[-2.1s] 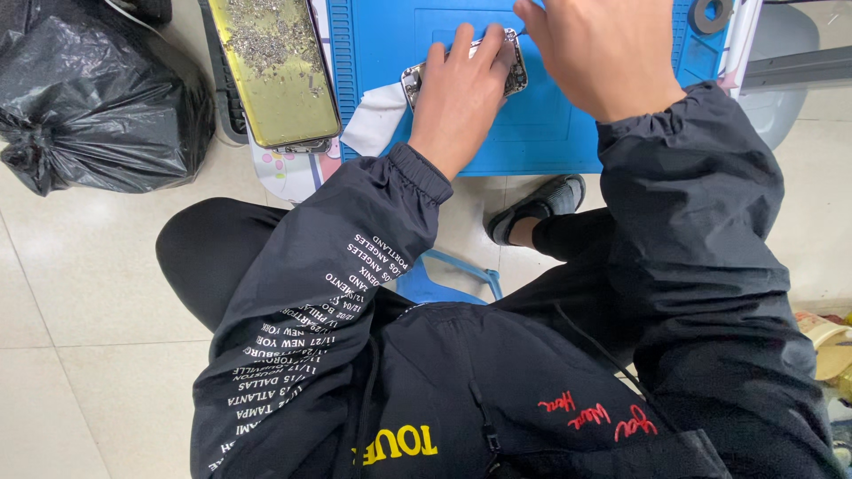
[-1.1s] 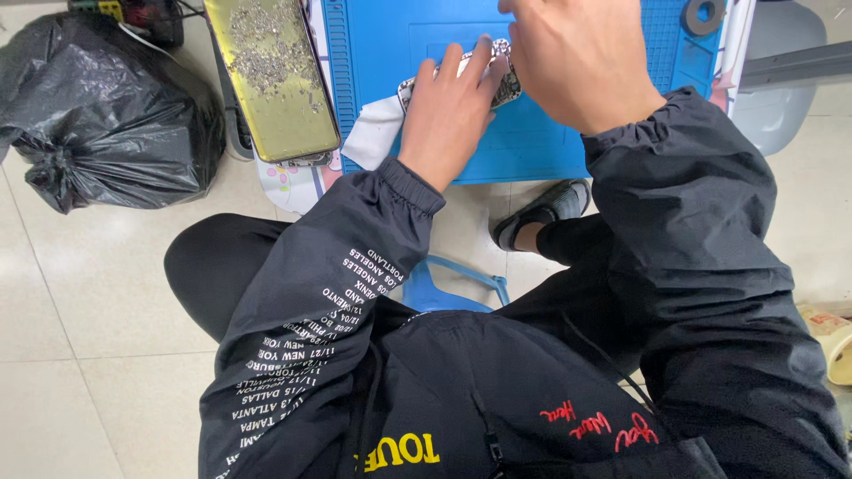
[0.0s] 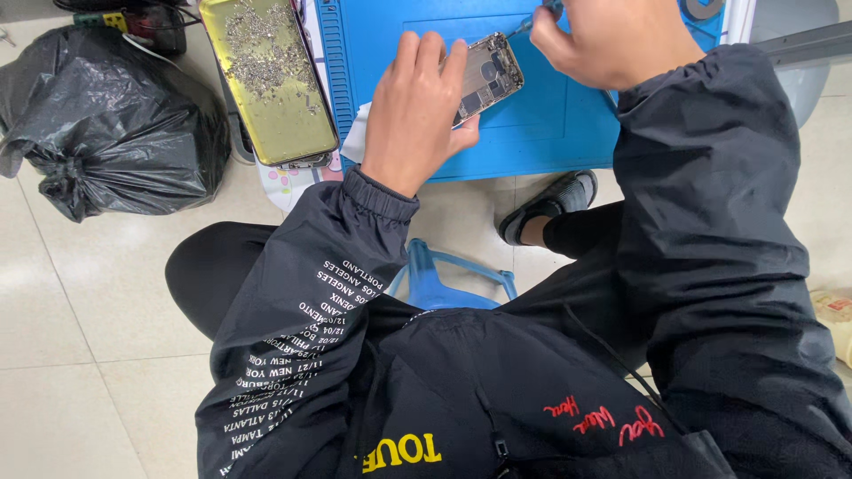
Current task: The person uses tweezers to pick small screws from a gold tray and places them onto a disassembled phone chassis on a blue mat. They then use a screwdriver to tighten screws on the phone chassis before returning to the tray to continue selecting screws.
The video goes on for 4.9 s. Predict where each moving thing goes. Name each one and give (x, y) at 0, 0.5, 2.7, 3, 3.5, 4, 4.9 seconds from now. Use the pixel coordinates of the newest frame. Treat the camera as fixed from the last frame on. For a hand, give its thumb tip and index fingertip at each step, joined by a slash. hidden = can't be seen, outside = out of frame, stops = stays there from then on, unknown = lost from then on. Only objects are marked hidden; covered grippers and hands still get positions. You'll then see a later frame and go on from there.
blue precision screwdriver: (539, 19) (541, 20) hidden (622, 30) (630, 23) (638, 15) (707, 1)
gold tray of screws: (270, 76) (270, 76) (270, 76) (270, 76) (270, 76) (270, 76) (309, 52)
left hand: (471, 117)/(455, 52) (466, 125)/(453, 70) (501, 107)/(494, 52) (504, 107)/(500, 44) (500, 105)/(497, 43) (496, 106)/(496, 49) (358, 57)/outside

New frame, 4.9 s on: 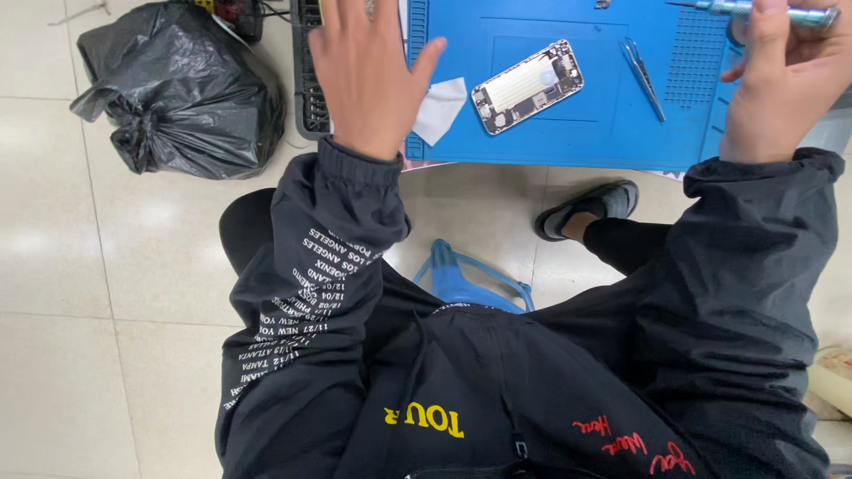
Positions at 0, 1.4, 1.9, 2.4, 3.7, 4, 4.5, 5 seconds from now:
blue precision screwdriver: (759, 11) hidden (757, 68) (738, 79) (757, 43) stops
gold tray of screws: (399, 27) (466, 63) (547, 66) (548, 63) (560, 59) (569, 65) (577, 68) (587, 71)
curved metal tweezers: (643, 79) (643, 79) (643, 79) (643, 79) (746, 23) (788, 31) (668, 66) (667, 56)
left hand: (441, 35)/outside (435, 39)/(436, 54) (552, 31)/(530, 39) (554, 51)/(529, 23) (536, 33)/outside (540, 34)/(536, 3) (547, 33)/(529, 20) (548, 34)/(530, 22)

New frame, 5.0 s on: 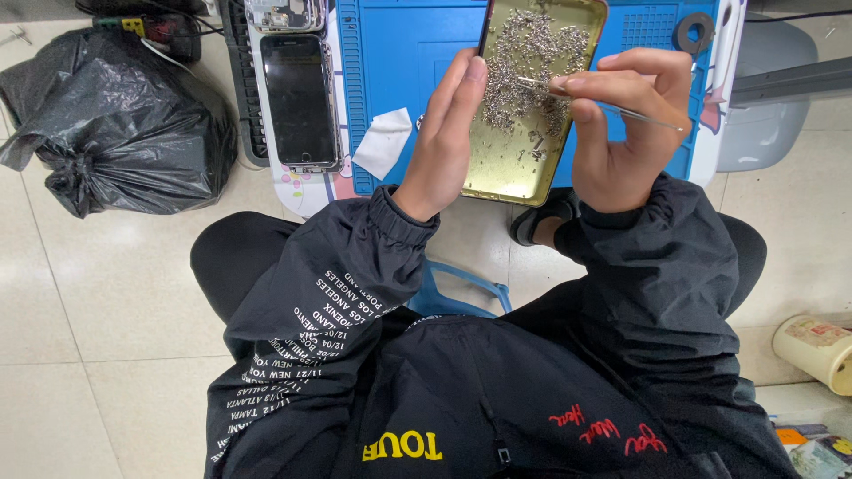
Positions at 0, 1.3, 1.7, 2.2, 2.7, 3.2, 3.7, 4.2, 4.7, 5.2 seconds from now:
left hand: (478, 78)/(467, 50) (501, 95)/(509, 53) (490, 88)/(507, 45) (496, 94)/(511, 58) (504, 92)/(510, 57) (503, 92)/(507, 60) (501, 97)/(507, 58) (504, 95)/(508, 54) (501, 90)/(506, 50) (500, 89)/(505, 46)
right hand: (582, 106)/(564, 87) (598, 105)/(578, 103) (590, 108)/(574, 99) (586, 116)/(573, 100) (584, 111)/(571, 100) (577, 114)/(564, 105) (580, 116)/(569, 105) (590, 109)/(576, 100) (595, 107)/(581, 97) (584, 118)/(567, 105)

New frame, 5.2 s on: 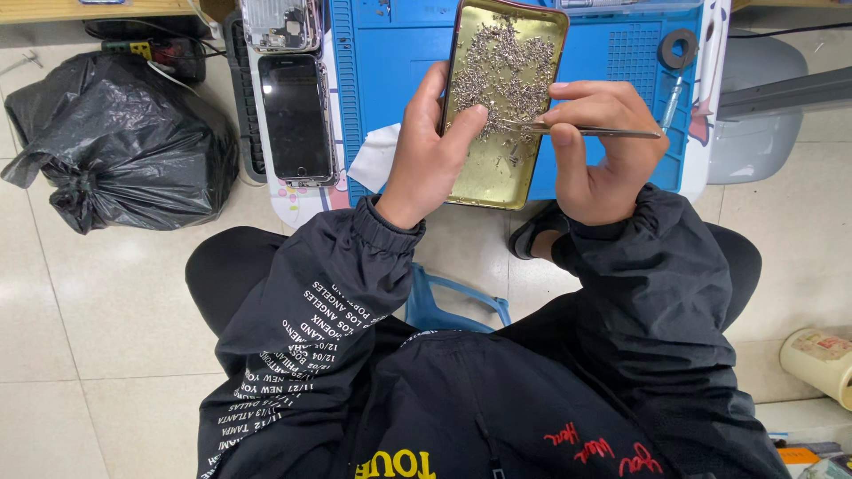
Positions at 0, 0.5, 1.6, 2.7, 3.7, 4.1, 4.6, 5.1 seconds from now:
gold tray of screws: (501, 105) (503, 101) (502, 103) (513, 100) (480, 98) (491, 96) (482, 124) (478, 140)
curved metal tweezers: (583, 129) (583, 126) (573, 127) (555, 136) (567, 97) (579, 95) (584, 104) (632, 116)
left hand: (484, 104)/(488, 63) (481, 101)/(487, 63) (456, 87)/(442, 63) (471, 82)/(470, 50) (449, 97)/(456, 77) (470, 96)/(478, 73) (421, 75)/(498, 57) (414, 78)/(513, 62)
right hand: (563, 130)/(548, 118) (566, 123)/(548, 114) (555, 122)/(544, 115) (538, 135)/(529, 123) (529, 122)/(555, 90) (538, 125)/(567, 93) (547, 129)/(570, 101) (630, 125)/(599, 91)

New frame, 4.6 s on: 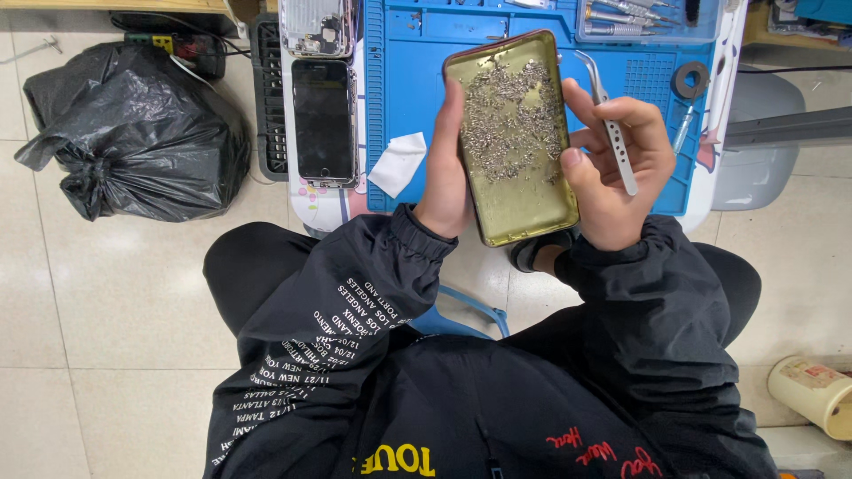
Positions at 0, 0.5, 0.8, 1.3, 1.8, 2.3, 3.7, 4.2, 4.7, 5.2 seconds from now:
gold tray of screws: (513, 138) (507, 154) (515, 161) (518, 161) (520, 159) (518, 160) stops
curved metal tweezers: (611, 126) (660, 140) (617, 165) (602, 162) (605, 160) (610, 160) (604, 159) (603, 156) stops
left hand: (459, 89)/(531, 77) (453, 91)/(545, 82) (469, 99)/(556, 93) (468, 95)/(538, 91) (468, 96)/(535, 89) (467, 95)/(535, 85) (467, 100)/(541, 93) (467, 102)/(539, 91) (468, 101)/(542, 94) (468, 101)/(534, 96)
right hand: (574, 147)/(598, 123) (659, 149)/(628, 115) (607, 164)/(593, 141) (587, 156)/(586, 143) (587, 156)/(587, 143) (594, 162)/(602, 144) (588, 160)/(594, 144) (589, 159)/(593, 143) (591, 157)/(596, 139) (594, 155)/(597, 135)

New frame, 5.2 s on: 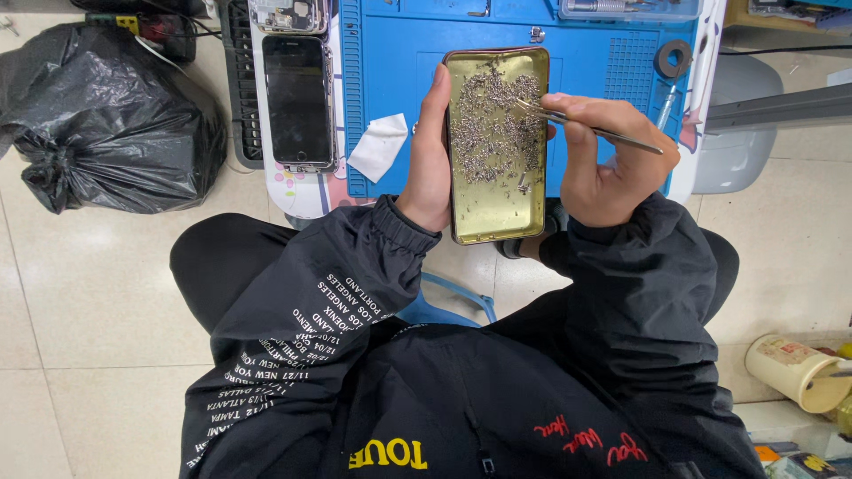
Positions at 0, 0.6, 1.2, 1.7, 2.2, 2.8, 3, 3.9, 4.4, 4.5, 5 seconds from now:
left hand: (446, 76)/(515, 71) (450, 78)/(515, 71) (445, 74)/(520, 68) (455, 76)/(517, 68) (453, 74)/(511, 62) (451, 79)/(497, 58) (455, 83)/(498, 61) (452, 81)/(500, 59) (447, 68)/(518, 69) (447, 69)/(515, 66) (440, 71)/(525, 64)
right hand: (577, 131)/(579, 111) (569, 130)/(573, 112) (575, 135)/(576, 115) (572, 127)/(564, 102) (577, 120)/(572, 103) (562, 136)/(561, 114) (566, 141)/(563, 118) (575, 133)/(580, 112) (580, 131)/(586, 110) (572, 129)/(573, 113) (586, 132)/(587, 111)

